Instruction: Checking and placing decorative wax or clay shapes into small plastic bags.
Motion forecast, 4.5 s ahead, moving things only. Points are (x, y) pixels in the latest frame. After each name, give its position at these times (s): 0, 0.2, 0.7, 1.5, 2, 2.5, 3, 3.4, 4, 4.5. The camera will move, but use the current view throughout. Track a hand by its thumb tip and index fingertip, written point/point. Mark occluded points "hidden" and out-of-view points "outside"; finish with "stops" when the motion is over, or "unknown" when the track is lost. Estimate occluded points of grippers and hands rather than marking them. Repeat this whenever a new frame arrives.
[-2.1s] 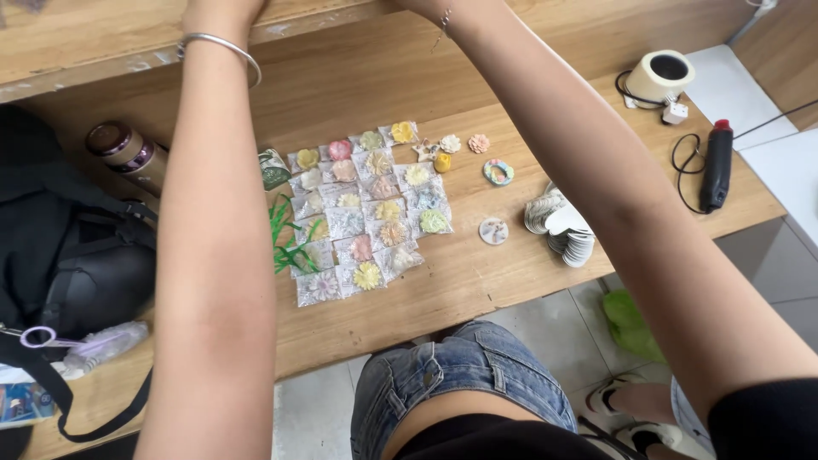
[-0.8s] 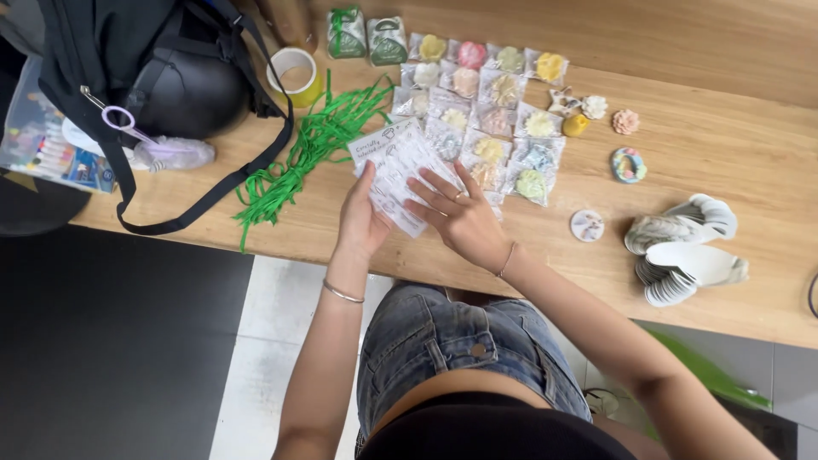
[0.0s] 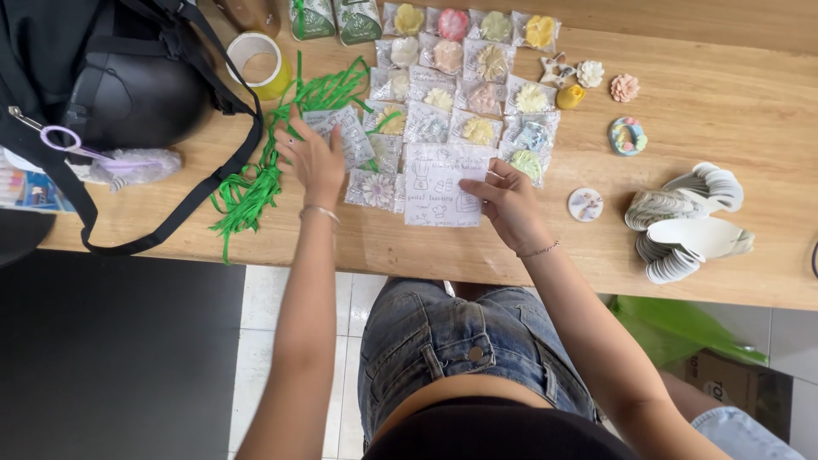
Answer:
small printed plastic bag: (444, 185) (457, 184) (487, 229) (500, 229) (505, 235) (516, 243) (527, 250) (491, 229) (478, 229) (471, 227)
round white wax disc with brown flecks: (585, 204) (585, 204) (585, 204) (585, 204) (585, 204) (585, 204) (585, 204) (585, 204) (587, 183) (573, 129)
left hand: (340, 128)/(291, 111) (408, 163)/(406, 144) (494, 235)/(496, 200) (519, 207)/(516, 200) (514, 199)/(518, 200) (537, 233)/(552, 213) (521, 307)/(544, 201) (497, 273)/(499, 195) (485, 263)/(480, 192) (476, 264)/(470, 191)
right hand: (467, 185)/(468, 170) (480, 186)/(486, 169) (500, 225)/(503, 199) (537, 220)/(556, 194) (497, 248)/(512, 224) (494, 260)/(504, 243) (518, 283)/(511, 265) (604, 186)/(612, 176) (569, 183)/(606, 180) (579, 153)/(597, 106)

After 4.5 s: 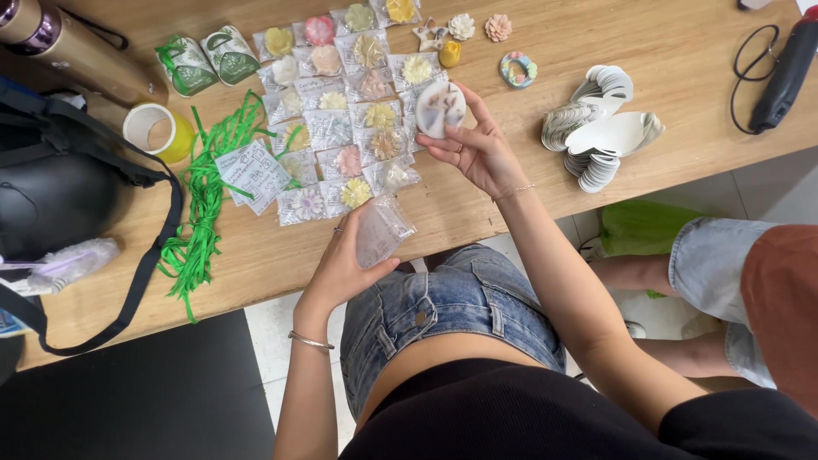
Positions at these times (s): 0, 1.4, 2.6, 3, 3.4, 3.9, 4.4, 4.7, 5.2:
round white wax disc with brown flecks: (441, 110) (452, 120) (452, 114) (444, 147) (431, 141) (428, 140) stops
right hand: (450, 130)/(452, 82) (495, 119)/(447, 87) (485, 118)/(430, 111) (438, 134)/(435, 134) (448, 149)/(429, 88) (434, 144)/(418, 105) (428, 154)/(440, 138) (416, 158)/(439, 154) (416, 155)/(434, 136)

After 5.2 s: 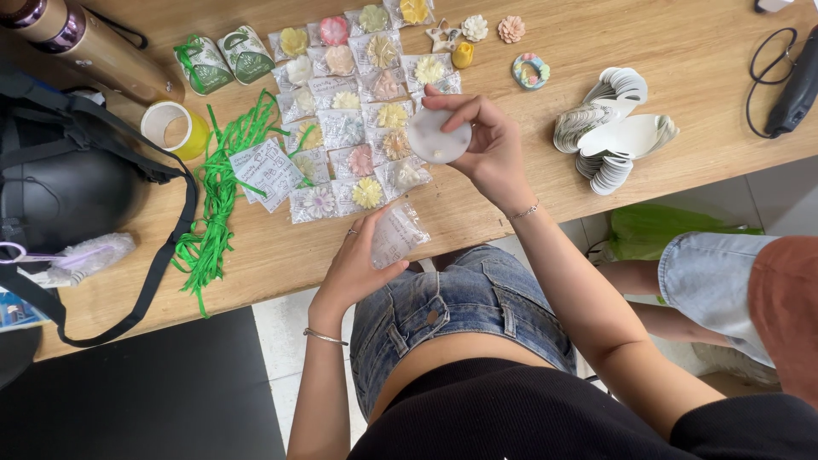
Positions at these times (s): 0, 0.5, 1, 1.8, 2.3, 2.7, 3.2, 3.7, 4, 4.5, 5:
small printed plastic bag: (397, 235) (398, 235) (399, 234) (399, 232) (397, 236) (397, 236) (395, 232) (385, 225) (383, 217) (379, 197) (391, 200)
round white wax disc with brown flecks: (438, 134) (450, 128) (486, 97) (445, 113) (429, 106) (423, 114) (419, 119) (421, 128) (433, 121) (425, 168) (415, 180)
left hand: (407, 266)/(385, 206) (407, 266)/(385, 206) (407, 264)/(387, 204) (406, 265)/(387, 203) (406, 267)/(386, 207) (406, 267)/(386, 208) (405, 262)/(373, 194) (404, 250)/(355, 180) (406, 247)/(351, 176) (407, 228)/(345, 161) (407, 232)/(361, 164)
right hand: (428, 154)/(447, 136) (445, 140)/(455, 115) (489, 115)/(468, 95) (460, 121)/(436, 105) (447, 130)/(451, 103) (448, 125)/(442, 110) (441, 137)/(430, 125) (441, 141)/(439, 125) (456, 134)/(451, 123) (441, 176)/(436, 152) (430, 187)/(428, 161)

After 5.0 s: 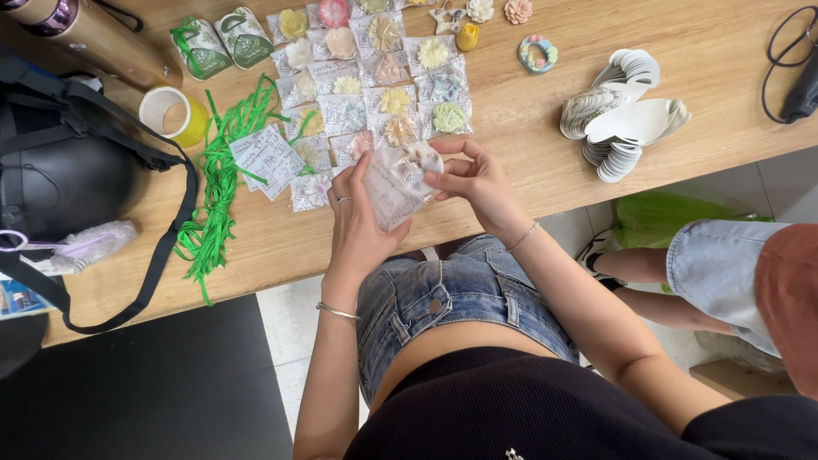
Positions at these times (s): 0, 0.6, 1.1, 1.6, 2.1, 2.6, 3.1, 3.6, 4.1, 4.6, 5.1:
small printed plastic bag: (394, 189) (424, 199) (421, 187) (410, 186) (412, 202) (414, 189) (433, 216) (432, 201) (428, 199) (442, 206) (428, 203)
round white wax disc with brown flecks: (418, 169) (419, 188) (409, 181) (403, 182) (402, 199) (402, 193) (433, 233) (432, 214) (432, 209) stops
left hand: (410, 222)/(363, 152) (446, 229)/(389, 147) (397, 186)/(401, 170) (410, 184)/(396, 160) (411, 202)/(401, 175) (402, 198)/(396, 175) (413, 195)/(427, 191) (411, 203)/(385, 164) (432, 221)/(426, 187) (431, 214)/(425, 202) (424, 206)/(413, 202)
right hand: (433, 176)/(432, 149) (436, 181)/(432, 173) (460, 145)/(428, 163) (439, 183)/(437, 180) (440, 222)/(443, 215) (462, 171)/(468, 166) (444, 163)/(439, 155) (446, 193)/(443, 193) (446, 186)/(440, 185) (463, 186)/(465, 188) (464, 189)/(454, 189)

